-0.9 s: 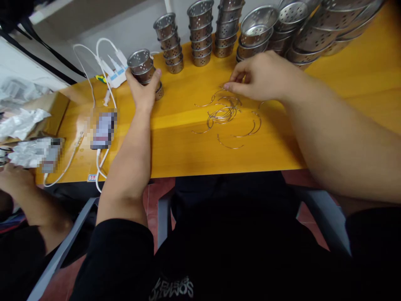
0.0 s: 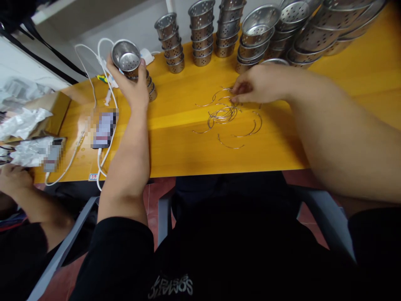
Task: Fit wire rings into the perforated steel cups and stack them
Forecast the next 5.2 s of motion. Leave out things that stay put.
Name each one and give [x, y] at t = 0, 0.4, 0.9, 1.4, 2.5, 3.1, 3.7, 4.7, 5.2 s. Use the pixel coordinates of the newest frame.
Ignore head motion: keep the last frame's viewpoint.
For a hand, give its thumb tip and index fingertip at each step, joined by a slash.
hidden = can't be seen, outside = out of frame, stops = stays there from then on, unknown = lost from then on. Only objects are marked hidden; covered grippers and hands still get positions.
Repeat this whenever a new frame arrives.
perforated steel cup: [127, 59] [189, 74] [191, 82] [191, 84] [187, 77] [201, 87] [206, 91] [200, 91] [195, 85]
curved wire ring: hidden hidden hidden [219, 108] [221, 86] [210, 77] [209, 80] [209, 88] [203, 88]
left hand: [133, 72]/[110, 52] [197, 93]/[183, 61] [200, 97]/[191, 70] [200, 101]/[191, 74] [196, 94]/[188, 61] [207, 109]/[199, 72] [211, 114]/[206, 74] [207, 111]/[205, 81] [205, 103]/[199, 71]
right hand: [231, 101]/[231, 97] [229, 101]/[228, 101] [216, 119]/[222, 115] [219, 114]/[224, 112] [213, 79]/[219, 82] [203, 79]/[215, 79] [202, 82]/[205, 78] [200, 95]/[213, 90] [204, 90]/[205, 87]

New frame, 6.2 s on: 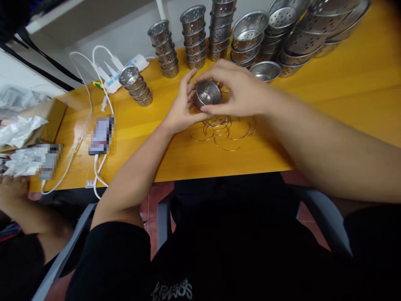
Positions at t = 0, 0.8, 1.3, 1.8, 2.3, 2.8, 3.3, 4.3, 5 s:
perforated steel cup: [207, 94] [263, 66] [270, 63] stops
perforated steel cup: [130, 77] [130, 77] [129, 77] [127, 75] [174, 79] [179, 86] [181, 88] [173, 88] [190, 92]
curved wire ring: hidden hidden hidden hidden hidden hidden [206, 118] [201, 97] [200, 79]
left hand: [210, 110]/[192, 68] [198, 104]/[190, 67] [137, 75]/[105, 65] [134, 76]/[126, 71] [184, 97]/[167, 64] [188, 103]/[177, 73] [188, 105]/[177, 75] [188, 101]/[171, 75] [198, 112]/[186, 77]
right hand: [201, 110]/[192, 86] [246, 88]/[257, 48] [253, 57]/[261, 46] unknown

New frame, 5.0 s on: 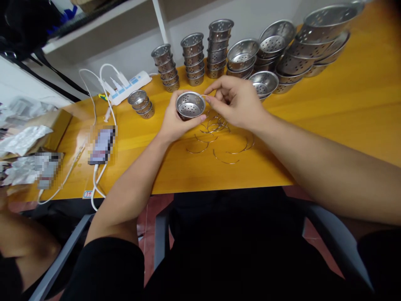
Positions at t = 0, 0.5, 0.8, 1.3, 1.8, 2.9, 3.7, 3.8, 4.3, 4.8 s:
perforated steel cup: [190, 106] [194, 103] [195, 108] [197, 106] [200, 107] [195, 105] [197, 106] [197, 106] [194, 109] [197, 110]
curved wire ring: [200, 95] [204, 91] [203, 91] [206, 95] [205, 96] [207, 85] [203, 97] [203, 97] [202, 108] [202, 108]
left hand: [198, 125]/[187, 93] [198, 123]/[189, 89] [204, 125]/[194, 97] [207, 122]/[197, 94] [215, 118]/[200, 88] [206, 118]/[197, 88] [209, 126]/[198, 94] [209, 125]/[198, 95] [202, 121]/[202, 103] [205, 128]/[202, 102]
right hand: [199, 102]/[202, 98] [198, 98]/[206, 95] [196, 101]/[208, 96] [197, 101]/[209, 99] [194, 101]/[207, 97] [201, 92]/[208, 92] [197, 104]/[201, 98] [197, 104]/[201, 100] [203, 120]/[204, 110] [195, 121]/[208, 110]

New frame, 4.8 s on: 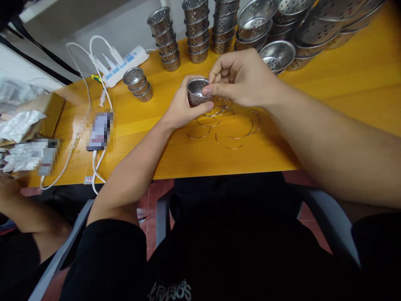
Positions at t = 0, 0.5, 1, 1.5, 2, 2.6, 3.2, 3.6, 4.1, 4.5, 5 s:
perforated steel cup: [198, 91] [195, 87] [192, 81] [195, 81] [204, 82] [290, 37] [276, 42] [282, 41] stops
perforated steel cup: [134, 79] [134, 79] [134, 79] [134, 79] [134, 79] [134, 79] [132, 77] [129, 76] [135, 77] [142, 64] [185, 81]
curved wire ring: [204, 86] [201, 83] [195, 85] [195, 87] hidden hidden hidden hidden hidden hidden hidden
left hand: [207, 111]/[204, 82] [203, 105]/[196, 75] [202, 96]/[195, 62] [203, 98]/[198, 63] [209, 99]/[200, 69] [205, 102]/[195, 65] [168, 71]/[136, 47] [179, 131]/[164, 102] [143, 71]/[137, 79] [155, 73]/[131, 56] [197, 99]/[185, 66]
right hand: [196, 101]/[210, 89] [193, 89]/[200, 81] [196, 98]/[202, 81] [196, 105]/[196, 94] [192, 103]/[188, 64] [270, 64]/[278, 21] [260, 72]/[265, 22] [244, 61]/[238, 41] [218, 112]/[216, 101] [224, 106]/[221, 109] [221, 113]/[220, 110]

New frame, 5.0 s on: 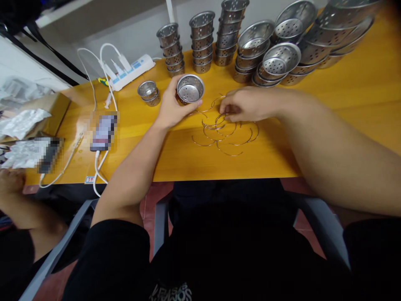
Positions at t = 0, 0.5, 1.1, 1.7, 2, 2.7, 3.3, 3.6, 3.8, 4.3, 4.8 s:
perforated steel cup: [190, 89] [191, 92] [187, 92] [189, 90] [193, 93] [202, 98] [197, 96] [201, 99] [202, 99] [201, 98] [197, 96]
curved wire ring: [219, 118] [218, 109] [213, 106] [214, 98] [211, 83] [208, 86] [208, 95] [209, 94] [208, 95] [206, 94] [199, 99]
left hand: [200, 106]/[190, 76] [198, 111]/[191, 82] [200, 110]/[189, 82] [199, 106]/[191, 75] [202, 109]/[193, 82] [210, 115]/[202, 84] [206, 110]/[203, 92] [209, 117]/[204, 91] [211, 113]/[204, 92] [209, 112]/[202, 90] [205, 111]/[198, 86]
right hand: [223, 120]/[221, 118] [221, 116]/[225, 112] [217, 115]/[219, 113] [212, 103]/[215, 100] [208, 89]/[207, 87] [204, 89]/[205, 89] [204, 95]/[202, 95] [203, 101]/[208, 97] [201, 104]/[209, 99] [203, 88]/[209, 90] [207, 104]/[200, 103]

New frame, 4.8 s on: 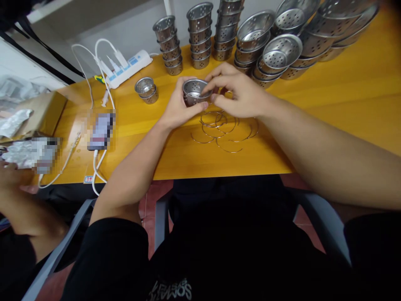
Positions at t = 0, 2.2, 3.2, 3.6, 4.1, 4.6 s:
perforated steel cup: [195, 92] [290, 35] [295, 34] stops
left hand: [204, 107]/[197, 82] [206, 110]/[201, 88] [207, 110]/[202, 89] [200, 97]/[194, 78] unknown
right hand: [205, 100]/[198, 99] [271, 62]/[280, 16] [274, 54]/[274, 28] [255, 45]/[252, 36] [221, 126]/[220, 106] [212, 119]/[214, 118]

